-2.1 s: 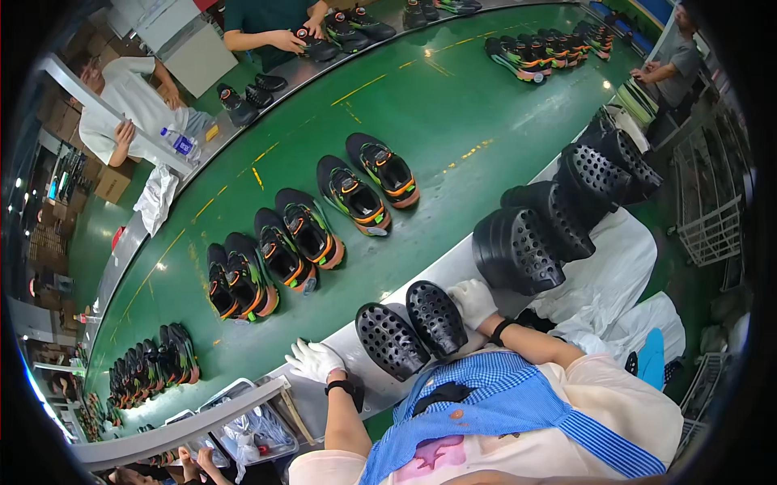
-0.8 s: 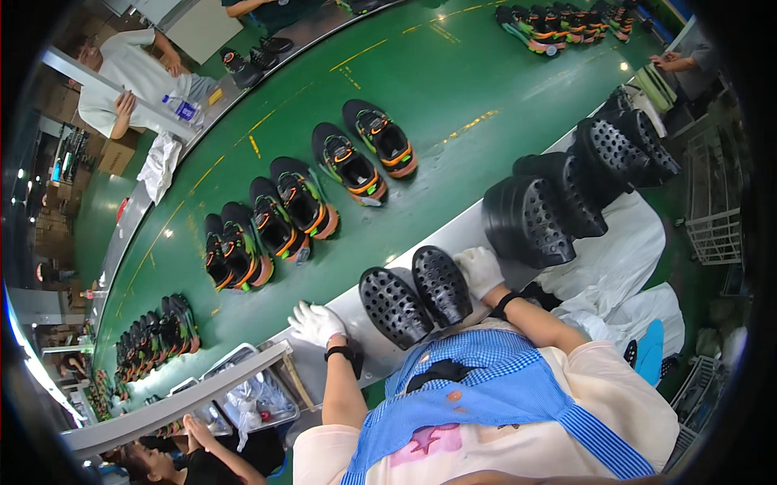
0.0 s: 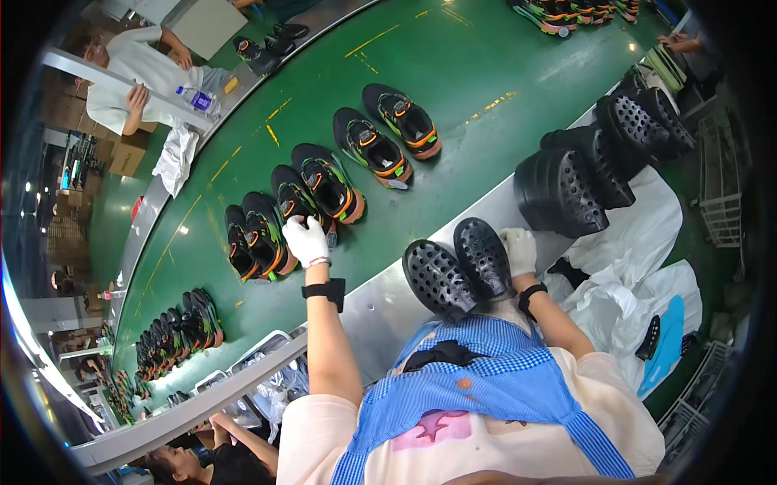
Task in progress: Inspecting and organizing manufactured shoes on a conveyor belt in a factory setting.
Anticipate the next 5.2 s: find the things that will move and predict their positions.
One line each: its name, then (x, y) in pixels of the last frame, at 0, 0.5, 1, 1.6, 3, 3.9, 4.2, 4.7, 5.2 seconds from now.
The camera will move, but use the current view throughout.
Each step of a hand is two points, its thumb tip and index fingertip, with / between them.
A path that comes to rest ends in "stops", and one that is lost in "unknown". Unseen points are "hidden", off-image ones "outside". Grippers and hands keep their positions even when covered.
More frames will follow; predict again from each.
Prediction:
black sneaker with orange and green trim: (299, 206) (293, 204) (296, 220) (294, 224) (280, 227) (278, 240) (279, 245) (280, 249) (274, 251)
left hand: (310, 218)/(300, 219) (305, 207)/(304, 221) (309, 228)/(298, 243) (310, 239)/(303, 242) (319, 250)/(302, 223) (324, 248)/(308, 241) (330, 254)/(314, 245) (308, 266)/(290, 254) (301, 262)/(285, 258)

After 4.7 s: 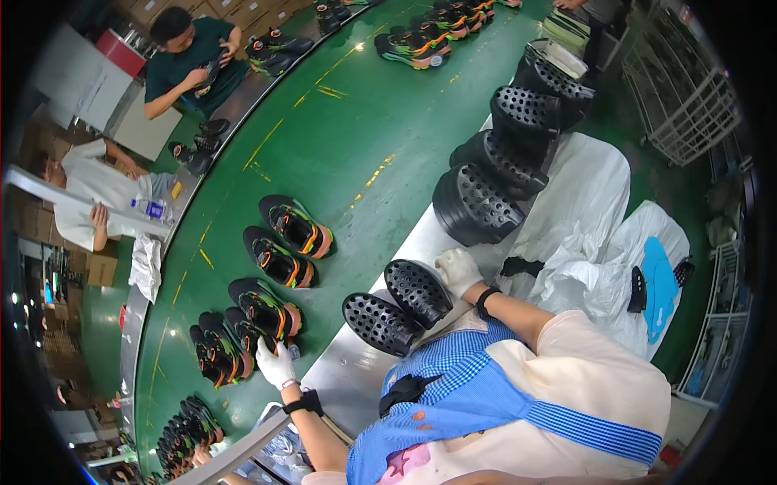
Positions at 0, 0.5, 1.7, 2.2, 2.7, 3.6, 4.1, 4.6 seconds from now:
black sneaker with orange and green trim: (246, 333) (250, 339) (235, 326) (230, 351) stops
left hand: (277, 344)/(259, 337) (273, 343)/(259, 343) (262, 323)/(262, 317) (291, 357)/(261, 360) (352, 360)/(326, 365) stops

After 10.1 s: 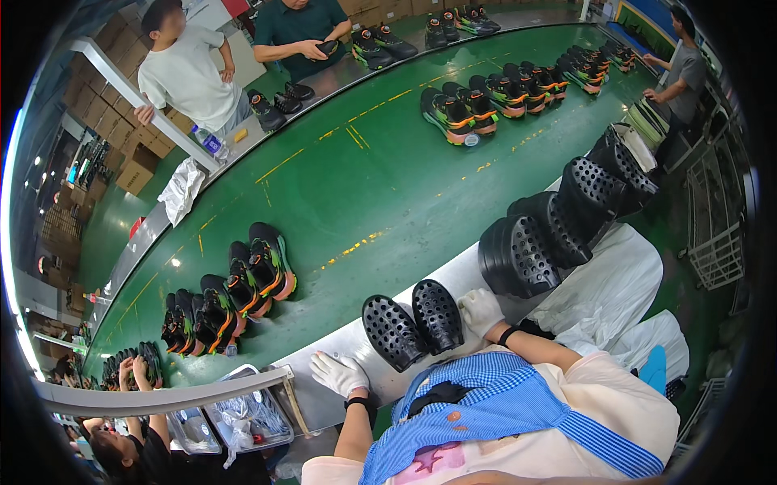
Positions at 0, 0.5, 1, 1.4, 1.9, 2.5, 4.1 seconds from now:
right hand: (466, 308)/(465, 308) (468, 306)/(467, 307) (471, 304)/(469, 304) (473, 302)/(471, 302) (476, 299)/(474, 299) (479, 296)/(478, 296) (487, 290)/(486, 291)

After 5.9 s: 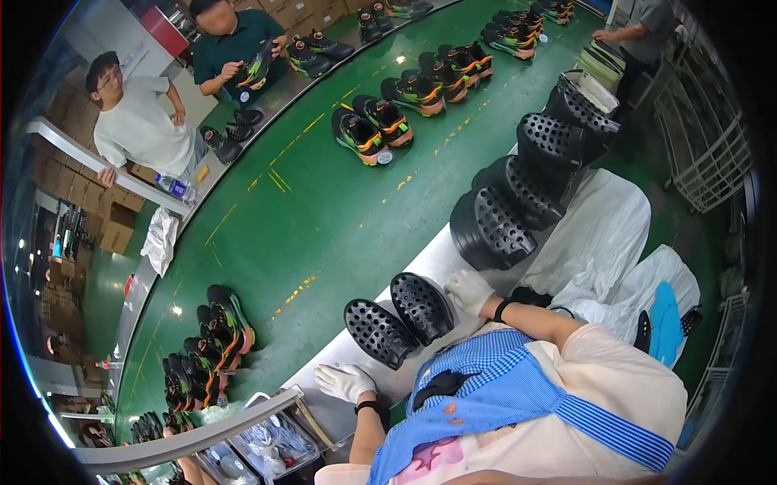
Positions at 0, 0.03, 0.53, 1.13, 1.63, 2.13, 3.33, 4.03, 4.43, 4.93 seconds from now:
black sneaker with orange and green trim: (358, 136) (358, 136) (358, 136) (358, 136) (358, 136) (358, 136) (358, 136) (338, 154) (337, 199) (326, 210)
black sneaker with orange and green trim: (384, 120) (384, 120) (384, 120) (384, 120) (384, 120) (384, 120) (384, 120) (362, 149) (367, 202) (362, 210)

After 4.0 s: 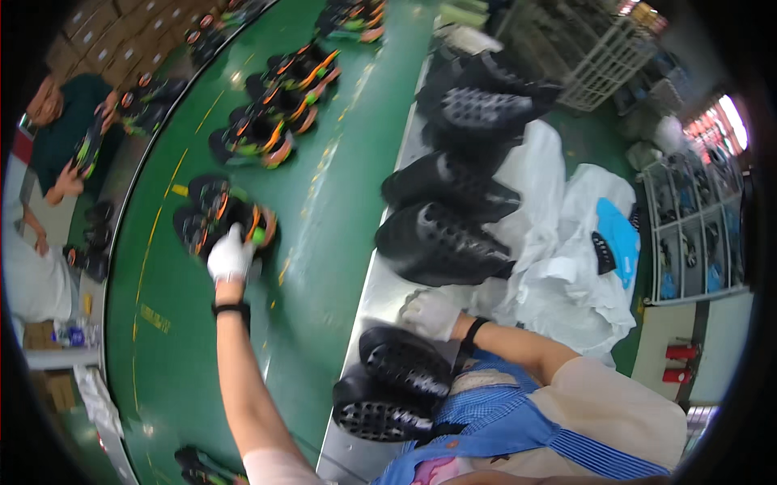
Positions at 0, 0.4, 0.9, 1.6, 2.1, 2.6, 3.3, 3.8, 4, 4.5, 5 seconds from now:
black sneaker with orange and green trim: (206, 236) (235, 320) (227, 339) (219, 337) (224, 345) (240, 355) (240, 355) (230, 355) (231, 360) (233, 355) (224, 379)
black sneaker with orange and green trim: (233, 211) (271, 282) (269, 286) (269, 286) (267, 295) (269, 286) (270, 296) (266, 306) (266, 306) (267, 310) (259, 344)
left hand: (249, 243)/(237, 229) (301, 339)/(281, 314) (247, 334)/(231, 311) (207, 283)/(203, 282) (270, 323)/(252, 291) (228, 272)/(230, 281) (267, 302)/(257, 285) (282, 346)/(277, 372) (288, 334)/(278, 365) (292, 327)/(277, 355) (257, 376)/(256, 386)

